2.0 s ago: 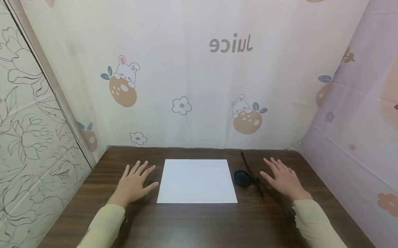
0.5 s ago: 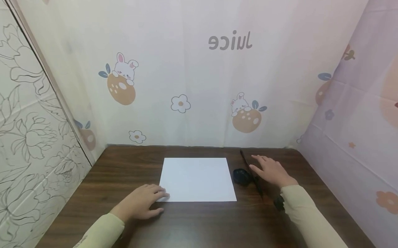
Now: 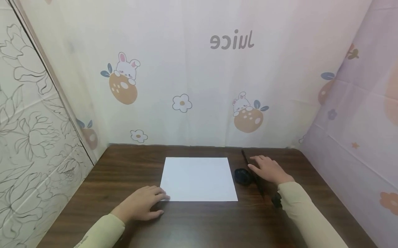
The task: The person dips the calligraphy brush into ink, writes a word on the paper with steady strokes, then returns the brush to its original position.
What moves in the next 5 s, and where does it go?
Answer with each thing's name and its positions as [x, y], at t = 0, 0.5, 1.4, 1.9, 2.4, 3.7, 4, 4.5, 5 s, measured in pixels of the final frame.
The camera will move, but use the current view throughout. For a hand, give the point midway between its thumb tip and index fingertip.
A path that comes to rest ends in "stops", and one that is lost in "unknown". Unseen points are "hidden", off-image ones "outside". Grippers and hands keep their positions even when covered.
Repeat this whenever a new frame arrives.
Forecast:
dark calligraphy brush: [252, 172] [252, 172] [252, 172] [253, 171] [253, 171] [257, 160] [258, 156] [258, 149] [259, 145]
right hand: [257, 163] [257, 163] [258, 164] [257, 165] [257, 167] [262, 152] [263, 148] [265, 143] [267, 139]

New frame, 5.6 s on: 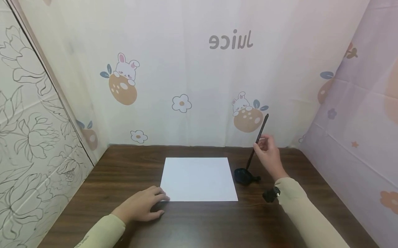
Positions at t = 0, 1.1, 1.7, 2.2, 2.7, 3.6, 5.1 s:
dark calligraphy brush: [256, 145] [254, 150] [257, 149] [262, 149] [267, 151] [270, 152] [272, 140]
right hand: [264, 141] [262, 146] [266, 144] [272, 143] [278, 144] [283, 146] [282, 136]

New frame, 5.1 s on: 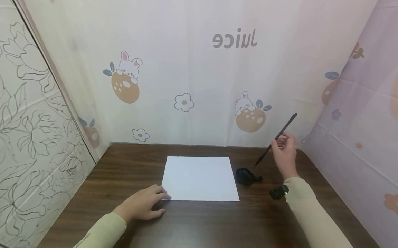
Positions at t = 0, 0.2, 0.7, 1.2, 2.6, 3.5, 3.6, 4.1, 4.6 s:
dark calligraphy brush: [275, 141] [270, 138] [257, 132] [245, 131] [204, 136] [183, 141] [181, 141] [176, 143] [175, 144]
right hand: [285, 136] [278, 133] [265, 129] [252, 127] [209, 132] [187, 138] [186, 138] [181, 140] [179, 142]

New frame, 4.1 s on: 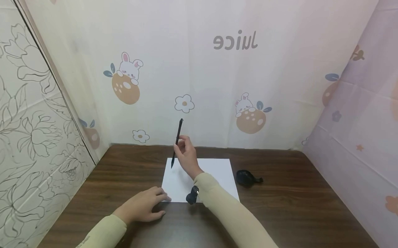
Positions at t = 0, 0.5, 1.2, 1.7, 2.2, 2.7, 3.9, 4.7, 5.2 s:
dark calligraphy brush: [177, 144] [175, 146] [175, 147] [175, 147] [175, 147] [175, 147] [173, 149] stops
right hand: [181, 142] [180, 143] [179, 144] [179, 145] [179, 145] [179, 146] [177, 147] [176, 149] [174, 150]

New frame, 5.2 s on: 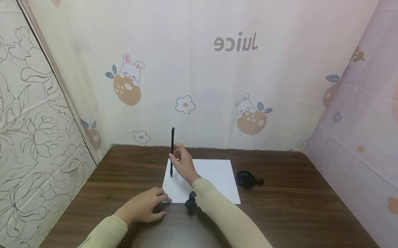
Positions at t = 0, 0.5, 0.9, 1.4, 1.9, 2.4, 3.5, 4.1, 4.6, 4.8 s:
dark calligraphy brush: [172, 152] [172, 153] [173, 153] [173, 154] [172, 155] [172, 155] [179, 147] stops
right hand: [175, 151] [176, 152] [176, 152] [176, 153] [176, 153] [176, 154] [183, 145] stops

